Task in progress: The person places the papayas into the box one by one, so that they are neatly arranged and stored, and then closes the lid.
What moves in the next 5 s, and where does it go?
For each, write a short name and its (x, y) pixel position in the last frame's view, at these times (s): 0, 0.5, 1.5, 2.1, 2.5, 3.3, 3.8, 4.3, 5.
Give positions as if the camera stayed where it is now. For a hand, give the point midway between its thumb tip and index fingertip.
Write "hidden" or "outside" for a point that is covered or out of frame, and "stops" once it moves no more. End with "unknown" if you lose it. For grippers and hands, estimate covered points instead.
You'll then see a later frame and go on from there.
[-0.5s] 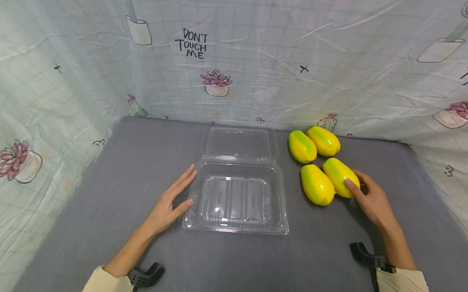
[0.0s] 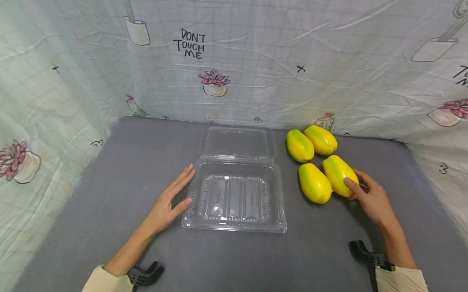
yellow-green papaya: (340, 175) (342, 167) (298, 156) (270, 153) (256, 151) (227, 157) (217, 168) (218, 176) (216, 177)
left hand: (191, 188) (190, 189) (193, 193) (193, 193) (194, 192) (193, 194) (195, 195) stops
right hand: (349, 177) (349, 171) (305, 160) (276, 158) (261, 155) (233, 162) (221, 173) (220, 180) (219, 179)

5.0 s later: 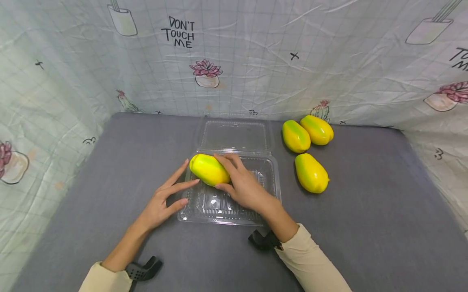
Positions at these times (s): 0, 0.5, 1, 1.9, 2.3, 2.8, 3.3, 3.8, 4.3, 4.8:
yellow-green papaya: (312, 173) (312, 173) (312, 173) (312, 173) (312, 173) (312, 173) (312, 173) (307, 172) (313, 171) (322, 172)
right hand: (213, 172) (214, 170) (215, 170) (231, 160) (258, 153) (280, 153) (292, 156) (306, 151) (311, 161) (326, 166)

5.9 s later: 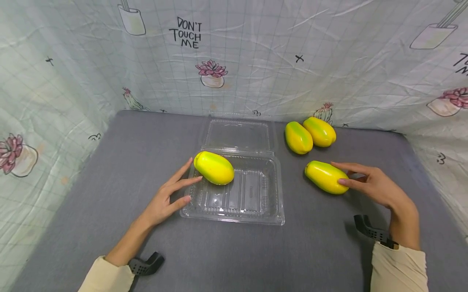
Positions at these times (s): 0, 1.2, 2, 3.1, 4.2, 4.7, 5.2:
yellow-green papaya: (327, 177) (324, 175) (325, 176) (322, 172) (284, 155) (265, 152) (256, 153)
right hand: (337, 173) (330, 175) (331, 175) (332, 173) (300, 157) (279, 157) (267, 158)

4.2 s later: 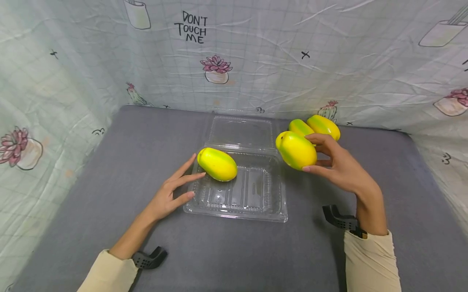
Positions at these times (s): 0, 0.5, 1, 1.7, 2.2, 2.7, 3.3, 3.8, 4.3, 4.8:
yellow-green papaya: (296, 150) (277, 148) (265, 151) (257, 157) (255, 161) (254, 165) stops
right hand: (304, 155) (284, 154) (272, 156) (263, 160) (260, 165) stops

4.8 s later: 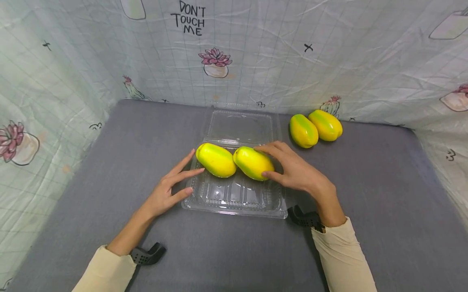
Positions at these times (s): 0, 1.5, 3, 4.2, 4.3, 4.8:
yellow-green papaya: (254, 163) (255, 164) (252, 174) stops
right hand: (257, 163) (255, 165) (302, 130) (306, 133) stops

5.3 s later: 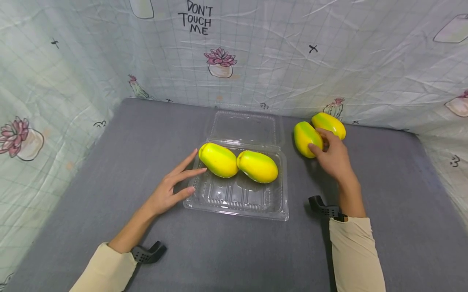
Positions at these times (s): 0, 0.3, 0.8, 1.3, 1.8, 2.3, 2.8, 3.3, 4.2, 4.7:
yellow-green papaya: (308, 140) (306, 140) (304, 141) (306, 143) (303, 133) (278, 136) (257, 148) (246, 157) (225, 174) (219, 180)
right hand: (312, 137) (309, 139) (307, 138) (309, 139) (308, 134) (283, 140) (263, 152) (251, 161) (230, 176) (223, 183)

